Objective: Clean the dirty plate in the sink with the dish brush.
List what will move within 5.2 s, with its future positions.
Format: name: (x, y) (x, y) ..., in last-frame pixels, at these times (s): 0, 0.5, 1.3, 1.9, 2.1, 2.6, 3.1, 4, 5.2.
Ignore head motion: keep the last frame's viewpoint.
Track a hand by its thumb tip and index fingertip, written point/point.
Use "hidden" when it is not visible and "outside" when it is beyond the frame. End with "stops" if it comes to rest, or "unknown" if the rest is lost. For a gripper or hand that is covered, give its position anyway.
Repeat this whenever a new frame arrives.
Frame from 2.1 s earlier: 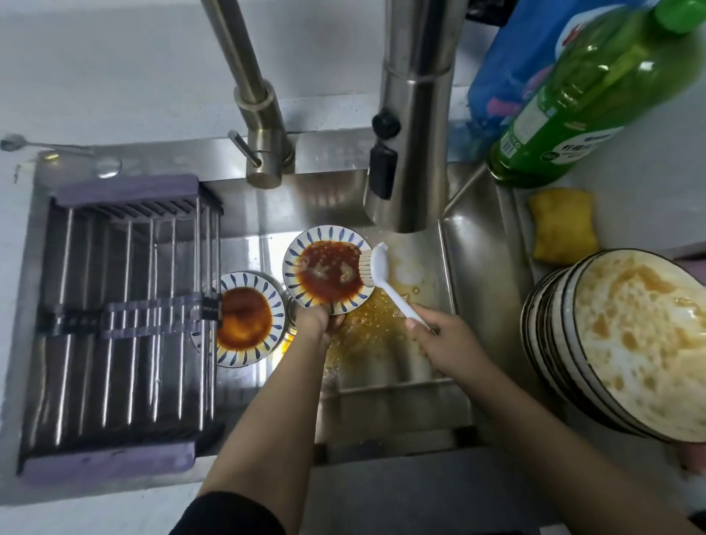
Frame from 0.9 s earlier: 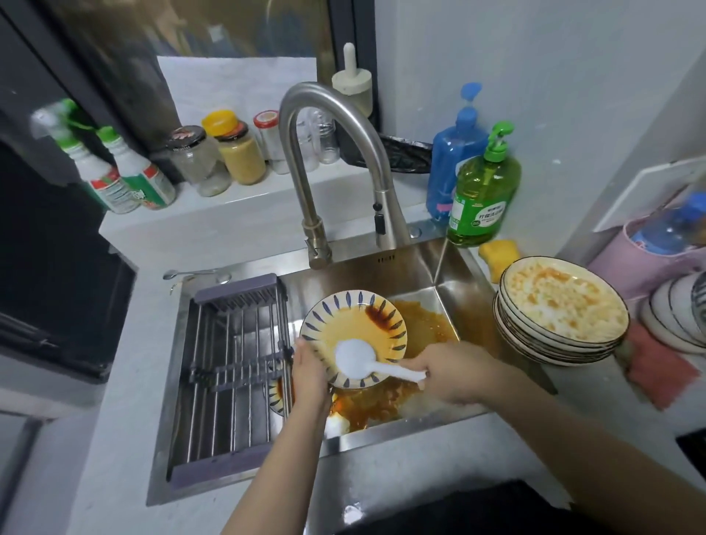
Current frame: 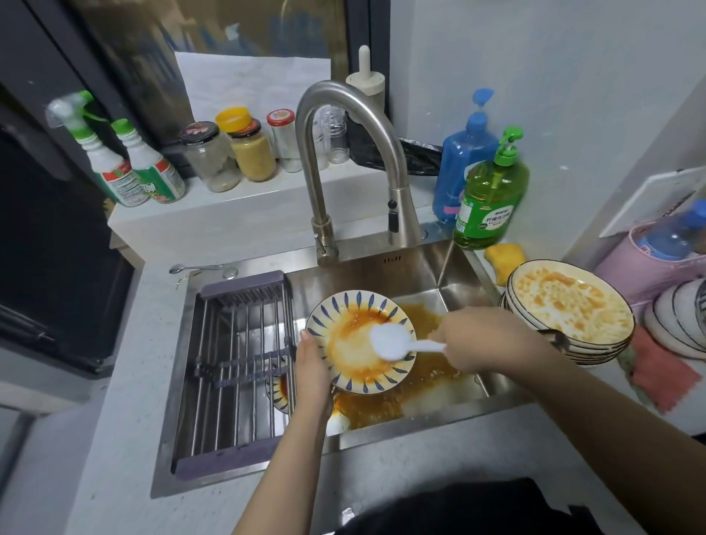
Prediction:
white plate with blue striped rim: (361, 341) (362, 336) (371, 345) (369, 344) (380, 344) (370, 341) (372, 339) (356, 347) (365, 344)
white dish brush: (427, 346) (408, 332) (419, 322) (414, 370) (421, 318) (418, 322) (410, 316) (417, 318) (405, 305)
left hand: (305, 326)/(330, 325) (304, 317)/(320, 317) (319, 321)/(339, 326) (320, 324)/(343, 328) (325, 318)/(350, 326) (315, 319)/(340, 324) (320, 318)/(340, 321) (298, 334)/(327, 334) (373, 364)/(365, 354)
right hand: (450, 338)/(434, 340) (431, 335)/(409, 333) (438, 318)/(426, 321) (439, 356)/(411, 359) (446, 318)/(426, 317) (442, 318)/(421, 322) (433, 317)/(414, 313) (435, 329)/(420, 315) (416, 315)/(406, 309)

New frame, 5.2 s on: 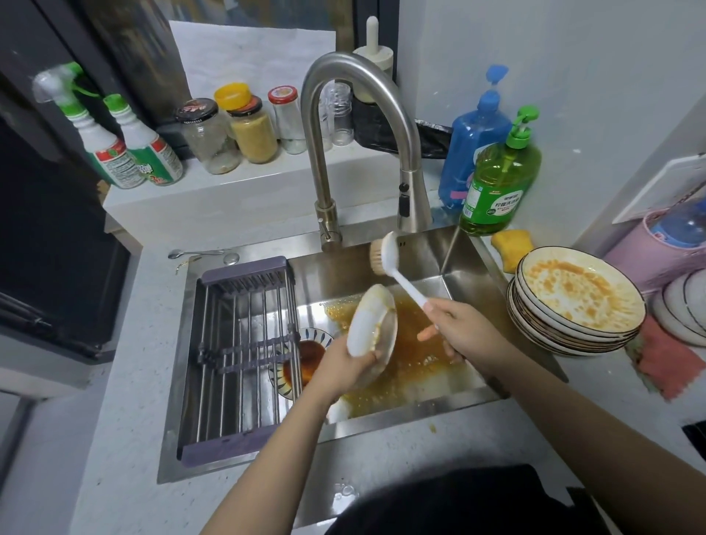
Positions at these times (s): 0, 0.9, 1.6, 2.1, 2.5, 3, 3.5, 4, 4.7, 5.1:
white plate with blue striped rim: (372, 331) (353, 333) (350, 331) (340, 327) (338, 325) (330, 317) (307, 305) (309, 299) (334, 306) (344, 311)
white dish brush: (414, 292) (383, 320) (399, 299) (408, 295) (403, 297) (417, 300) (399, 313) (390, 332) (358, 346) (389, 318)
left hand: (380, 351)/(372, 341) (360, 352)/(355, 335) (353, 355)/(349, 328) (342, 349)/(339, 320) (336, 339)/(336, 314) (303, 308)/(316, 302) (286, 305)/(295, 300) (294, 297)/(304, 294) (311, 304)/(318, 305) (336, 317)/(342, 306)
right hand: (426, 303)/(415, 296) (405, 317)/(381, 304) (419, 301)/(401, 293) (428, 295)/(413, 287) (423, 299)/(407, 287) (435, 307)/(417, 296) (419, 317)/(401, 300) (409, 337)/(390, 323) (380, 349)/(362, 323) (408, 322)/(388, 309)

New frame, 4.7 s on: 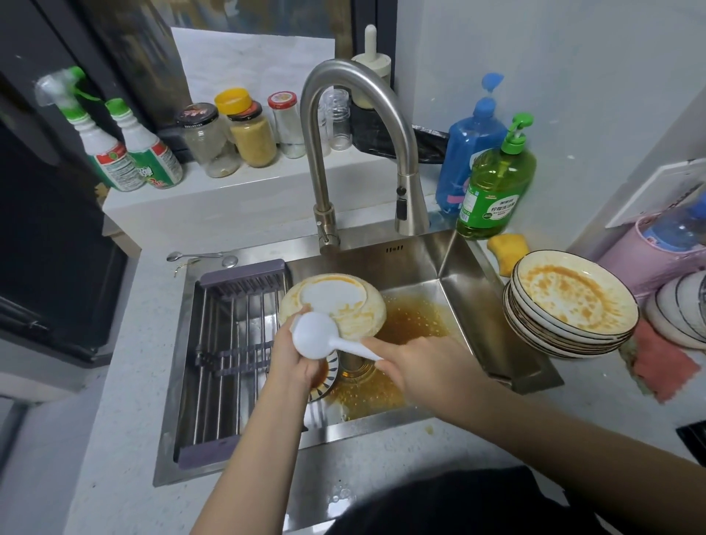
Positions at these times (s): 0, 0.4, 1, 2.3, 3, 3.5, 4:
white plate with blue striped rim: (332, 309) (342, 313) (344, 318) (557, 281) (567, 292) (575, 292) (575, 292)
white dish brush: (356, 347) (387, 320) (390, 328) (625, 284) (617, 288) (508, 288) (391, 314)
left hand: (310, 306)/(317, 307) (334, 319)/(340, 308) (345, 322)/(342, 308) (527, 299)/(584, 295) (590, 334)/(600, 315) (459, 285)/(461, 284) (351, 341)/(369, 349)
right hand: (378, 350)/(361, 324) (406, 323)/(386, 310) (410, 328)/(391, 326) (636, 306)/(627, 296) (628, 306)/(620, 286) (520, 305)/(509, 289) (402, 318)/(394, 309)

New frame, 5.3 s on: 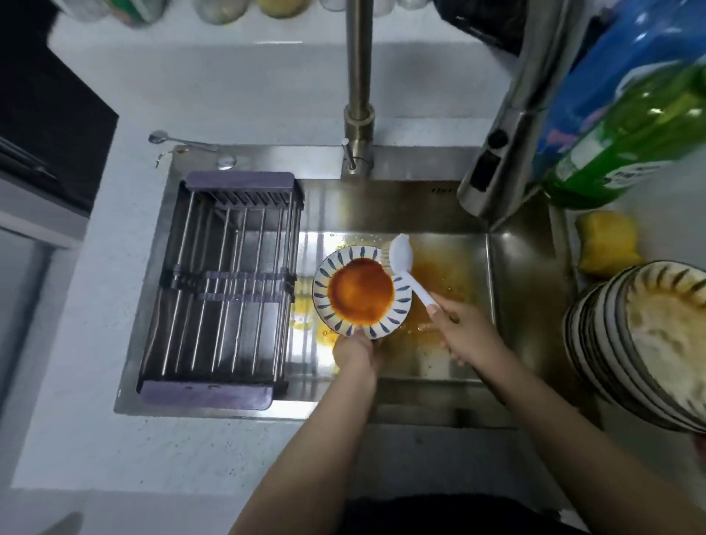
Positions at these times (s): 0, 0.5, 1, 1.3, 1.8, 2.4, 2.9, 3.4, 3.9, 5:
white plate with blue striped rim: (362, 292) (363, 299) (347, 301) (342, 303) (358, 323) (368, 337) (380, 341) (360, 329) (377, 323) (387, 348)
white dish brush: (420, 291) (441, 333) (407, 351) (387, 349) (381, 359) (440, 337) (400, 342) (398, 377) (366, 383) (387, 367)
left hand: (362, 328)/(364, 328) (314, 302)/(326, 311) (315, 269)/(308, 259) (297, 269)/(303, 269) (290, 280)/(316, 303) (305, 290)/(337, 294) (311, 288)/(343, 288) (292, 281)/(324, 287) (291, 279)/(334, 286) (308, 278)/(353, 292)
right hand: (431, 303)/(424, 284) (456, 354)/(448, 327) (423, 373)/(413, 338) (406, 374)/(391, 337) (421, 378)/(392, 349) (478, 358)/(449, 338) (445, 371)/(420, 351) (445, 386)/(417, 369) (398, 397)/(369, 354) (419, 377)/(392, 338)

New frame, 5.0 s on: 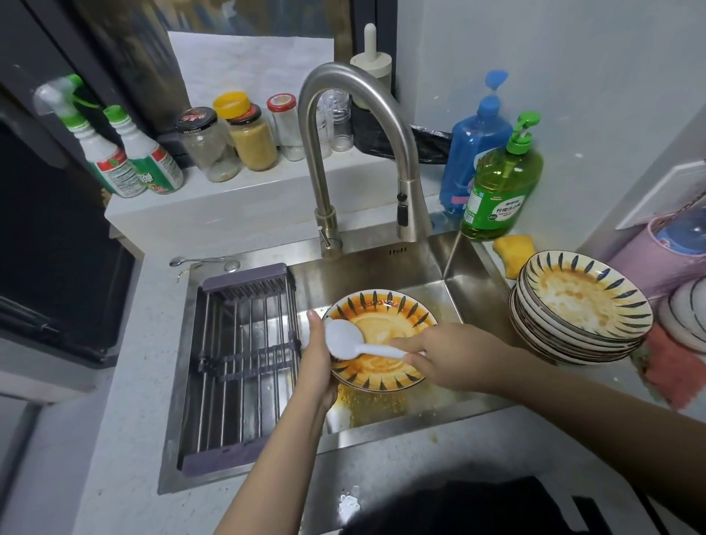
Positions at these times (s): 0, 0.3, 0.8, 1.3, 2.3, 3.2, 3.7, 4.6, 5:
white plate with blue striped rim: (378, 340) (381, 329) (355, 326) (354, 330) (374, 326) (376, 332) (379, 332) (355, 346) (358, 342)
white dish brush: (382, 351) (395, 307) (415, 316) (417, 346) (411, 312) (441, 334) (431, 312) (394, 320) (407, 303)
left hand: (314, 310)/(347, 324) (333, 308)/(350, 314) (299, 303)/(321, 305) (303, 310)/(321, 308) (317, 310)/(337, 312) (325, 330)/(352, 335) (408, 386)/(399, 333) (360, 358)/(357, 338) (363, 358)/(359, 337)
right hand: (404, 347)/(380, 333) (422, 312)/(398, 293) (436, 318)/(426, 318) (434, 341)/(430, 345) (427, 315)/(421, 319) (425, 318)/(417, 330) (410, 322)/(412, 326) (415, 321)/(393, 305) (422, 305)/(402, 296)

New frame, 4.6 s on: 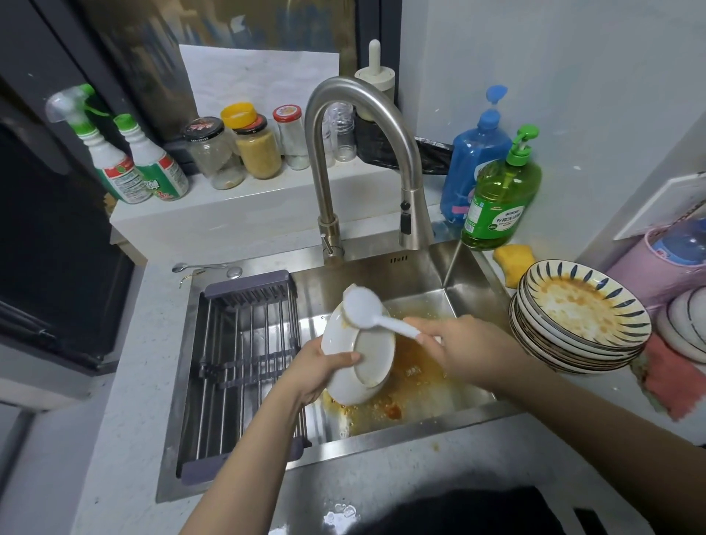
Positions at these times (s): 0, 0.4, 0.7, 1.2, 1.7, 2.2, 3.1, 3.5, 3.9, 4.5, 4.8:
white plate with blue striped rim: (359, 352) (362, 348) (359, 343) (356, 341) (346, 335) (342, 332) (332, 327) (325, 318) (327, 314) (322, 312) (330, 323)
white dish brush: (398, 327) (411, 309) (416, 303) (405, 314) (419, 305) (423, 311) (421, 317) (410, 337) (395, 341) (408, 332) (419, 309)
left hand: (364, 363)/(360, 344) (367, 364)/(362, 343) (363, 361)/(360, 340) (360, 361)/(356, 335) (347, 362)/(346, 336) (336, 349)/(338, 322) (314, 322)/(316, 313) (315, 313)/(318, 308) (313, 306)/(318, 302) (302, 311)/(311, 305) (320, 320)/(319, 316)
right hand: (419, 327)/(397, 311) (426, 311)/(406, 303) (431, 306)/(414, 304) (425, 317)/(405, 306) (439, 307)/(423, 298) (440, 317)/(425, 307) (438, 323)/(420, 313) (429, 340)/(410, 330) (417, 345)/(398, 327) (428, 340)/(410, 321) (421, 319)/(420, 313)

